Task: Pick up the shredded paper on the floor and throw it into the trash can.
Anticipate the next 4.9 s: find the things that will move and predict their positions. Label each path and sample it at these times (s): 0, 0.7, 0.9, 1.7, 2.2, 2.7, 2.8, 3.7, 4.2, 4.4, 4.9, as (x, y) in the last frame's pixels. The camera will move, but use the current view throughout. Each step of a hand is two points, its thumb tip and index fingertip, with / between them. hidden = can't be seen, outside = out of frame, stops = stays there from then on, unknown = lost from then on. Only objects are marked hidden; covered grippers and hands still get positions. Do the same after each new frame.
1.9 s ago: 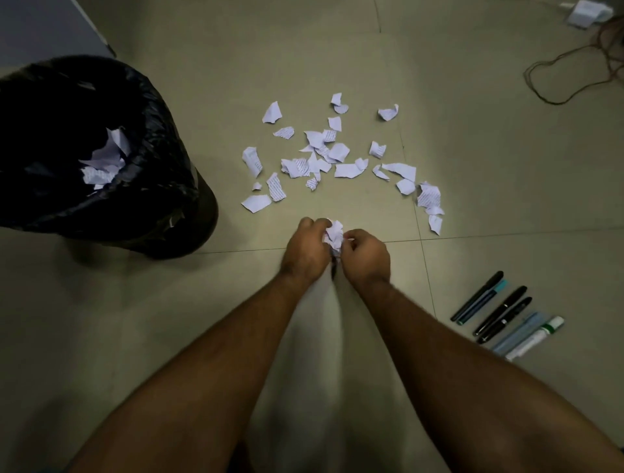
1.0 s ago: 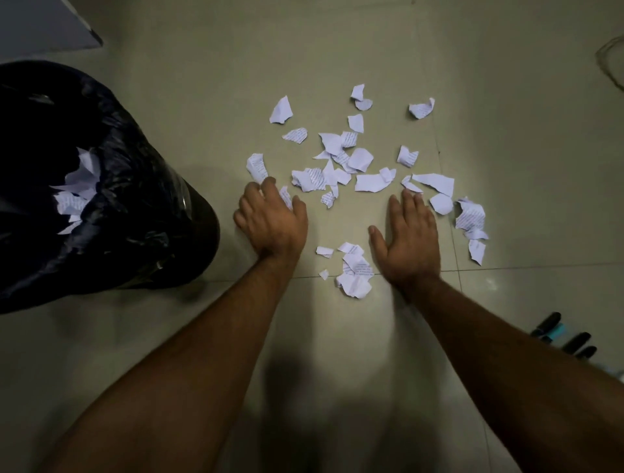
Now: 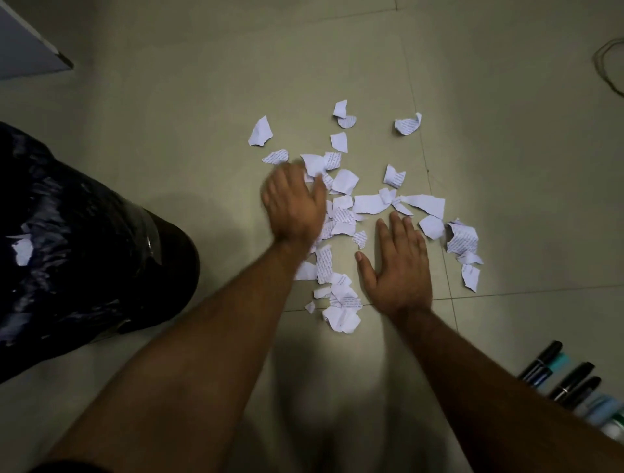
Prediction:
shredded white paper: (336, 219) (349, 237) (346, 233) (348, 272) (364, 237) (370, 240) (370, 243) (334, 258) (340, 283) (340, 290) outside
left hand: (313, 175)/(298, 172) (360, 160)/(348, 138) (378, 133)/(363, 116) (380, 223)/(387, 201) (369, 292)/(365, 257) (366, 293)/(364, 259) (367, 296)/(364, 260) (354, 315)/(339, 272) (327, 309)/(325, 304) (327, 319)/(329, 314) outside
right hand: (365, 250)/(390, 219) (366, 253)/(390, 221) (366, 253)/(391, 222) (368, 260)/(390, 221) (414, 229)/(451, 205) (408, 251)/(430, 225) (428, 256)/(460, 236) (347, 297)/(356, 262) (370, 303)/(367, 301) (349, 311)/(356, 324) outside

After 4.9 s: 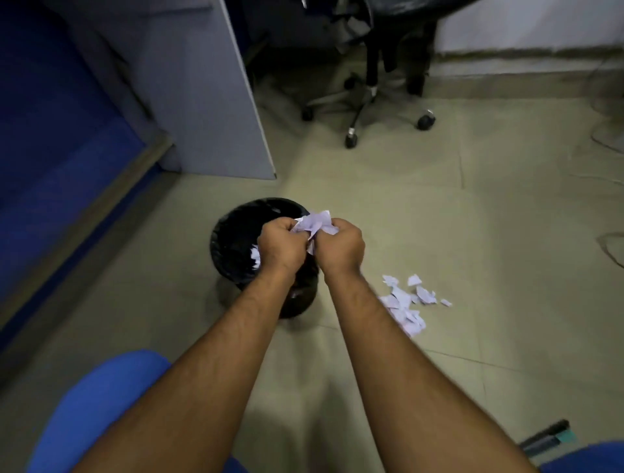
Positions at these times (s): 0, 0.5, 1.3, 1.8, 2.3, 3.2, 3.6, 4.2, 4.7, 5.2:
shredded white paper: (314, 225) (270, 259) (399, 308) (393, 329) (385, 335) (272, 250) (265, 256) (417, 294) (391, 339) (384, 357)
left hand: (306, 228)/(304, 239) (253, 227)/(264, 224) (390, 323)/(384, 291) (389, 342)/(387, 329) (375, 328)/(377, 330) (258, 251)/(261, 243) (351, 266)/(357, 258) (408, 301)/(415, 272) (380, 338)/(383, 309) (376, 356)/(378, 345)
right hand: (321, 220)/(320, 240) (278, 207)/(274, 218) (392, 328)/(413, 318) (398, 344)/(398, 336) (397, 334)/(393, 336) (281, 234)/(280, 226) (369, 245)/(366, 239) (410, 305)/(433, 282) (385, 346)/(398, 327) (394, 367)/(389, 355)

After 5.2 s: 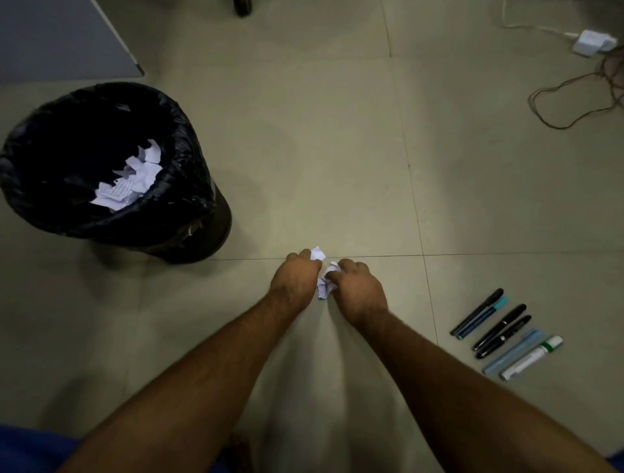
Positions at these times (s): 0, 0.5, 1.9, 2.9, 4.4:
shredded white paper: (325, 276) (324, 282) (71, 178) (331, 291) (129, 183)
left hand: (315, 278)/(316, 264) (314, 263)/(315, 268) (189, 120)/(190, 117) (327, 287)/(325, 287) (153, 160)/(165, 146)
right hand: (336, 285)/(329, 273) (330, 276)/(328, 284) (204, 122)/(193, 107) (341, 296)/(337, 293) (178, 138)/(167, 125)

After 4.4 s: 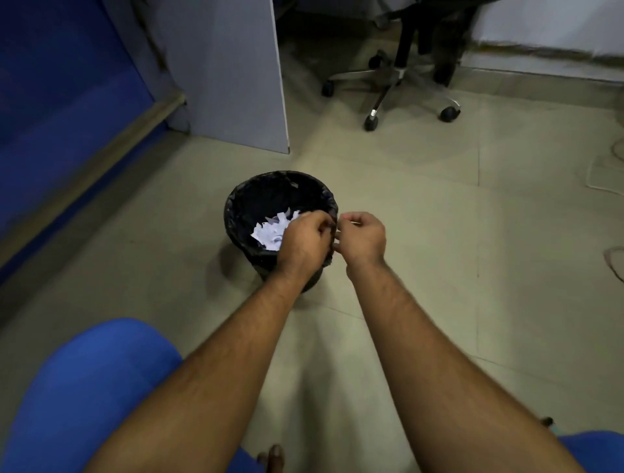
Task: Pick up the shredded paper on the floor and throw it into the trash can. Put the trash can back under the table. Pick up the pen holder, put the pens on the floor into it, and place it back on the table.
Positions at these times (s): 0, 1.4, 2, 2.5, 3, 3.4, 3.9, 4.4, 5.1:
black lined trash can: (281, 228) (281, 228) (283, 227) (223, 216) (176, 185) (142, 127) stops
left hand: (323, 231)/(330, 224) (356, 328)/(353, 319) (291, 255)/(277, 250) (224, 234)/(211, 235) (163, 205)/(166, 200) (59, 32)/(71, 31) unknown
right hand: (341, 222)/(338, 214) (375, 319)/(376, 318) (304, 234)/(313, 219) (234, 226)/(241, 217) (207, 210)/(202, 199) outside unknown

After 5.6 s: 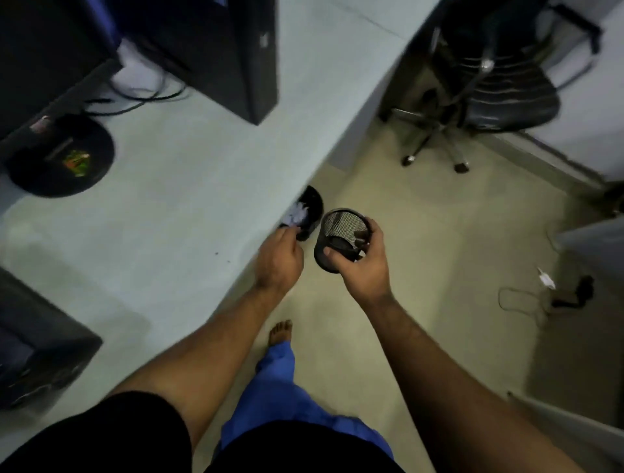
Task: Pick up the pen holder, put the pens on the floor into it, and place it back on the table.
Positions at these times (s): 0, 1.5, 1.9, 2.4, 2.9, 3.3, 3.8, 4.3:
black mesh pen holder: (342, 240) (454, 405) (454, 405) (452, 400) (448, 399) (448, 401) (453, 408) (446, 398)
white marker with green cap: hidden (441, 386) (448, 388) (468, 401) (473, 414) stops
light blue pen: hidden hidden hidden (429, 382) (446, 386) (457, 396) (482, 419) (482, 419)
left hand: (292, 244)/(295, 231) (436, 389)/(436, 382) (440, 390)/(436, 382) (459, 395)/(459, 393) (430, 383)/(430, 379) (441, 386)/(438, 382) (465, 403)/(464, 402) (430, 376)/(428, 372)
right hand: (324, 251)/(358, 222) (449, 400)/(465, 411) (450, 400)/(466, 412) (446, 396)/(462, 405) (443, 396)/(459, 406) (445, 396)/(458, 406) (449, 401)/(462, 413) (441, 393)/(456, 403)

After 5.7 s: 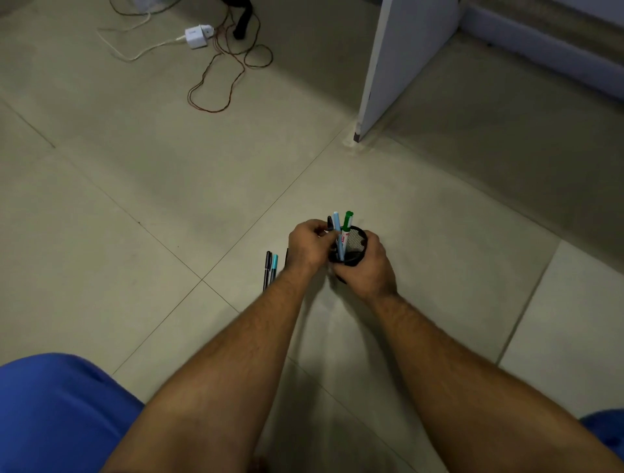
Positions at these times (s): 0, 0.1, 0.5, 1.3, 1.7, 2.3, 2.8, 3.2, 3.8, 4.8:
black mesh pen holder: (348, 251) (349, 251) (348, 248) (352, 245) (350, 249) (334, 260) (348, 243) (343, 246) (329, 256) (346, 254)
black pen with tapered ends: (331, 230) (329, 227) (333, 227) (349, 243) (340, 248) (312, 242) stops
thick black marker: (287, 257) (287, 257) (287, 257) (287, 257) (287, 257) (289, 261) (300, 217) (317, 242) stops
dark pen with teal cap: (274, 267) (274, 267) hidden hidden hidden hidden hidden hidden (275, 263) (337, 233)
slim pen with black cap: (267, 270) (267, 270) (267, 270) (267, 270) (267, 270) (267, 270) hidden hidden hidden (278, 279)
left hand: (338, 229)/(334, 229) (334, 227)/(331, 232) (325, 207)/(329, 214) (334, 250)/(339, 245) (327, 237)/(329, 229) (293, 269)/(283, 271) (299, 214)/(300, 218) (293, 247)/(293, 246) (280, 277)/(268, 276) (280, 278)/(266, 282)
right hand: (328, 264)/(356, 234) (332, 263)/(360, 235) (331, 261)/(361, 232) (336, 259)/(363, 231) (332, 264)/(359, 232) (319, 269)/(343, 241) (331, 254)/(362, 228) (327, 258)/(354, 230) (313, 268)/(338, 238) (330, 265)/(356, 238)

